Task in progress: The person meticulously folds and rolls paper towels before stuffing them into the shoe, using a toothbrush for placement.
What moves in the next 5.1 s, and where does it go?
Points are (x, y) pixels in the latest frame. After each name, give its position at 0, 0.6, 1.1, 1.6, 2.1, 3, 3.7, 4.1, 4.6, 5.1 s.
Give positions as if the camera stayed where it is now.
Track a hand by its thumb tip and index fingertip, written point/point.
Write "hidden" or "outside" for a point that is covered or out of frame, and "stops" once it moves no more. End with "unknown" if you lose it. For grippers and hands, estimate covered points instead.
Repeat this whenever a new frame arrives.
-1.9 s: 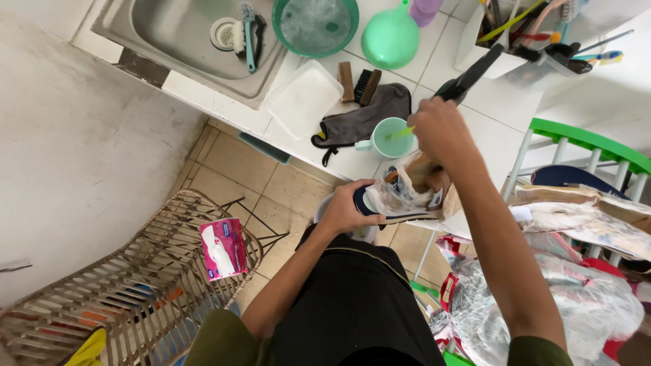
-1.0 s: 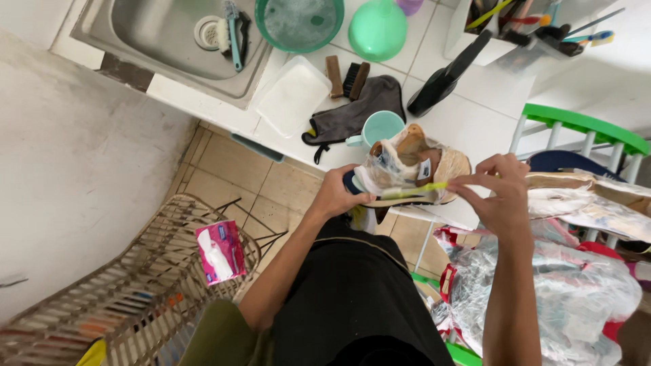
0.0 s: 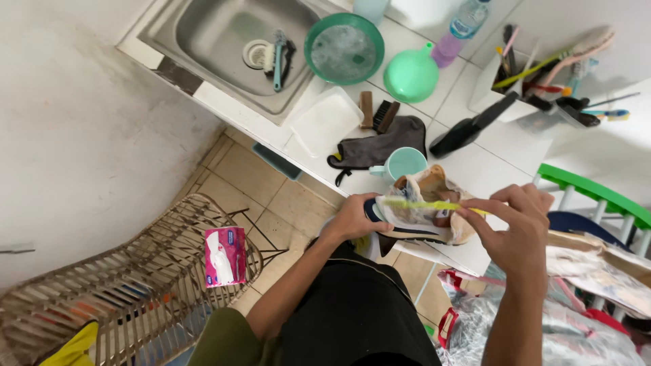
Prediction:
brown sneaker: (422, 208) (422, 209) (423, 210) (419, 212) (422, 212) (432, 227) (453, 225) (478, 299) (461, 234) (457, 216)
yellow-green toothbrush: (432, 204) (443, 218) (452, 217) (434, 160) (437, 209) (433, 166) (427, 158) stops
left hand: (391, 227)/(389, 204) (390, 228)/(384, 201) (390, 228)/(387, 204) (393, 231)/(388, 203) (391, 228)/(386, 201) (402, 252)/(404, 212) (419, 244)/(413, 205) (443, 265)/(476, 237) (428, 232)/(430, 228) (386, 239)/(384, 231)
right hand: (458, 209)/(464, 203) (463, 215)/(467, 206) (472, 216)/(476, 208) (438, 161)/(442, 159) (456, 211)/(461, 203) (437, 168)/(445, 165) (527, 203)/(511, 208) (548, 347)/(523, 348) (474, 291)/(458, 275) (437, 275)/(402, 293)

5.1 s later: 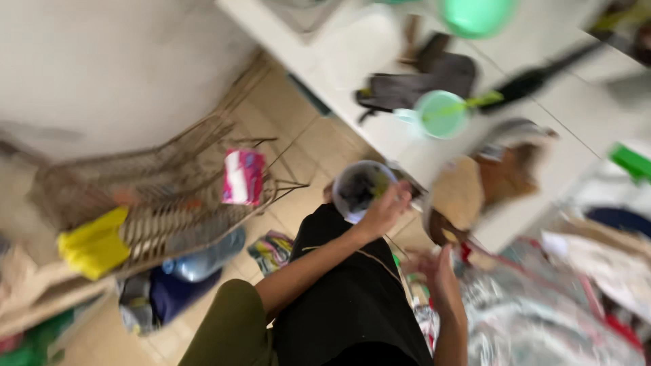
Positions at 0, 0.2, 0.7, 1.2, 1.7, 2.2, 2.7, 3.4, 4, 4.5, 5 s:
brown sneaker: (483, 183) (483, 183) (483, 183) (483, 183) (483, 183) (483, 183) (483, 183) (483, 183) (499, 186) (506, 195) (508, 195)
small folded white paper towel: hidden hidden hidden (248, 192) (328, 201) (408, 231) (412, 250) (415, 249) (446, 280) (454, 274) (446, 276)
left hand: (407, 194)/(410, 186) (368, 211)/(371, 217) (281, 214)/(284, 213) (245, 210)/(261, 206) (319, 195)/(321, 191) (400, 215)/(408, 206) (414, 243)/(424, 229) (420, 238)/(420, 237) (473, 174)/(458, 163) (465, 198)/(457, 186) (515, 197)/(555, 163)
right hand: (450, 245)/(407, 251) (365, 256)/(364, 268) (255, 197)/(269, 195) (250, 191)/(254, 191) (339, 200)/(339, 195) (412, 238)/(420, 237) (425, 253)/(430, 254) (421, 250)/(430, 247) (458, 278)/(463, 277) (466, 273)/(471, 271) (458, 275)/(458, 275)

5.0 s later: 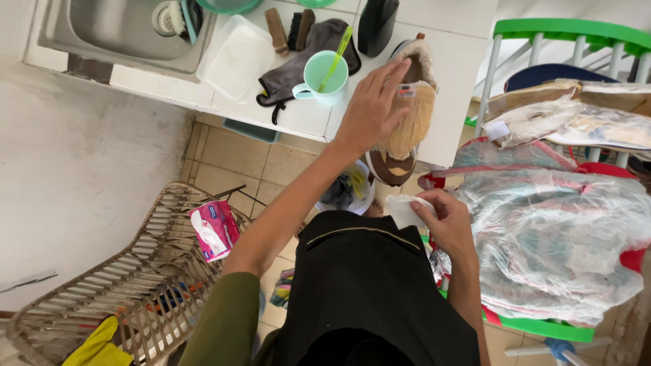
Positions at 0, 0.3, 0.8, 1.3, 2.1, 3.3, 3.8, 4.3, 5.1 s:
small folded white paper towel: (405, 210) (403, 215) (396, 205) (394, 206) (393, 194) (394, 199) (396, 194) (396, 211) (395, 203)
left hand: (409, 110)/(408, 62) (403, 214)/(402, 191) (385, 198)/(389, 188) (370, 174)/(385, 176) (398, 210)/(401, 185) (385, 200)/(391, 161) (384, 189)/(383, 180) (389, 206)/(390, 195) (386, 199)/(388, 188)
right hand: (414, 203)/(414, 204) (402, 201)/(405, 191) (408, 189)/(408, 184) (399, 201)/(402, 196) (408, 196)/(407, 195) (393, 191)/(410, 177) (398, 198)/(405, 179) (394, 206)/(404, 191) (393, 214)/(400, 197)

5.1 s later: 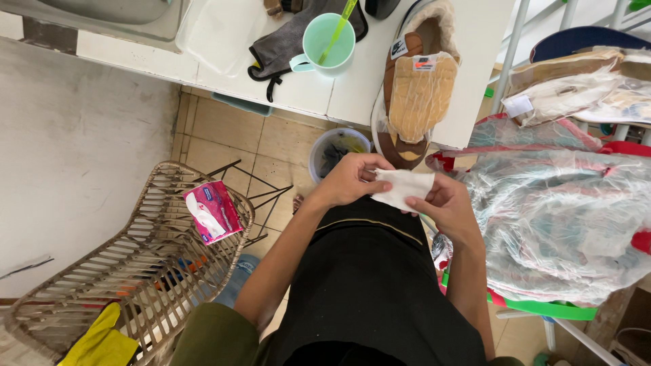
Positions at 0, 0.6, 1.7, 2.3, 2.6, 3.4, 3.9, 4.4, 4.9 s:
yellow-green toothbrush: (339, 28) (339, 28) (339, 28) (339, 28) (339, 28) (391, 76) (424, 163) (456, 173) (346, 52)
small folded white paper towel: (403, 188) (408, 187) (408, 150) stops
left hand: (393, 185)/(396, 172) (386, 182)/(404, 186) (396, 147)/(393, 134) (394, 140)/(391, 131) (373, 133)/(373, 126) (352, 121)/(346, 106) (375, 154)/(382, 138) (392, 165)/(399, 139) (339, 108)/(316, 75)
right hand: (402, 200)/(409, 182) (410, 188)/(423, 168) (421, 144)/(428, 140) (426, 147)/(437, 139) (360, 63)/(364, 52) (411, 83)/(424, 72) (439, 174)/(446, 168) (469, 180)/(476, 177) (365, 58)/(365, 56)

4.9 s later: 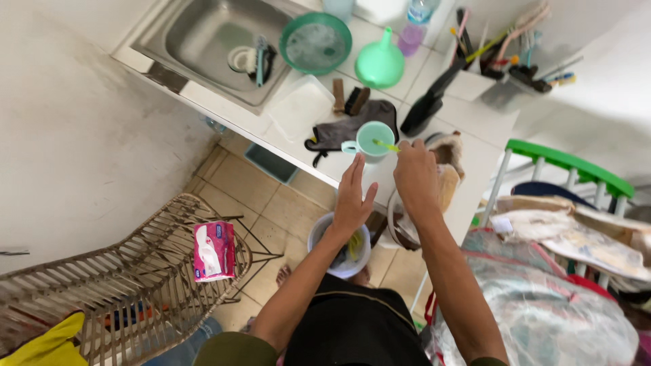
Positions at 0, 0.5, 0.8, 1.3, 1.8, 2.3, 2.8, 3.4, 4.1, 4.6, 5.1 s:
yellow-green toothbrush: (392, 147) (449, 236) (449, 261) (433, 254) (425, 257) (435, 252) (430, 254) (431, 217) (414, 164) (441, 256) (426, 263)
left hand: (375, 183)/(365, 156) (387, 226)/(392, 207) (408, 247)/(417, 224) (421, 261)/(435, 243) (414, 255)/(433, 240) (407, 244)/(412, 216) (408, 241)/(411, 212) (405, 244)/(412, 218) (380, 216)/(383, 194) (405, 239)/(412, 218) (414, 256)/(428, 241)
right hand: (402, 156)/(402, 154) (452, 242)/(466, 242) (455, 270)/(464, 272) (435, 278)/(432, 279) (426, 278)/(413, 279) (426, 272)/(413, 275) (428, 276)/(414, 283) (435, 235)/(440, 229) (427, 171)/(432, 169) (448, 266)/(451, 264) (428, 283)/(416, 286)

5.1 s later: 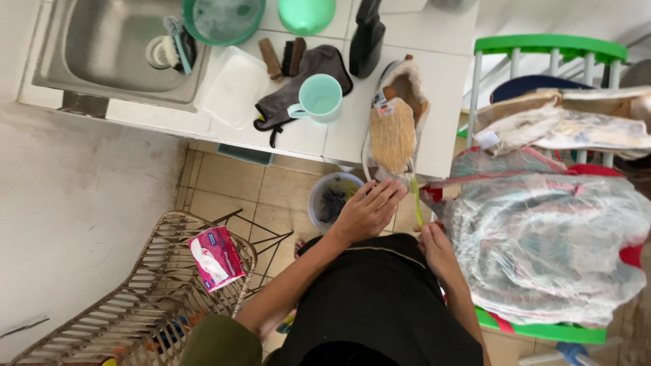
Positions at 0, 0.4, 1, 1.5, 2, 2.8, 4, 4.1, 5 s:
brown sneaker: (395, 126) (395, 126) (395, 126) (395, 126) (395, 126) hidden (393, 139) (394, 138) (392, 145)
yellow-green toothbrush: (417, 205) (412, 209) (426, 193) (422, 165) (421, 177) stops
large white paper towel: hidden hidden hidden hidden hidden (220, 265) (413, 240) (422, 228) (468, 223)
left hand: (397, 209)/(406, 189) (398, 210)/(415, 191) (397, 212)/(417, 191) (386, 197)/(383, 169) (332, 207)/(324, 191) (223, 282)/(218, 280) (391, 118)/(375, 106) (388, 116)/(372, 116) (381, 125)/(372, 98)
right hand: (424, 225)/(414, 230) (417, 225)/(407, 233) (432, 211)/(420, 216) (418, 182)/(429, 161) (329, 230)/(323, 229) (219, 266)/(218, 261) (451, 242)/(448, 240) (464, 228)/(459, 228) (486, 226)/(478, 220)

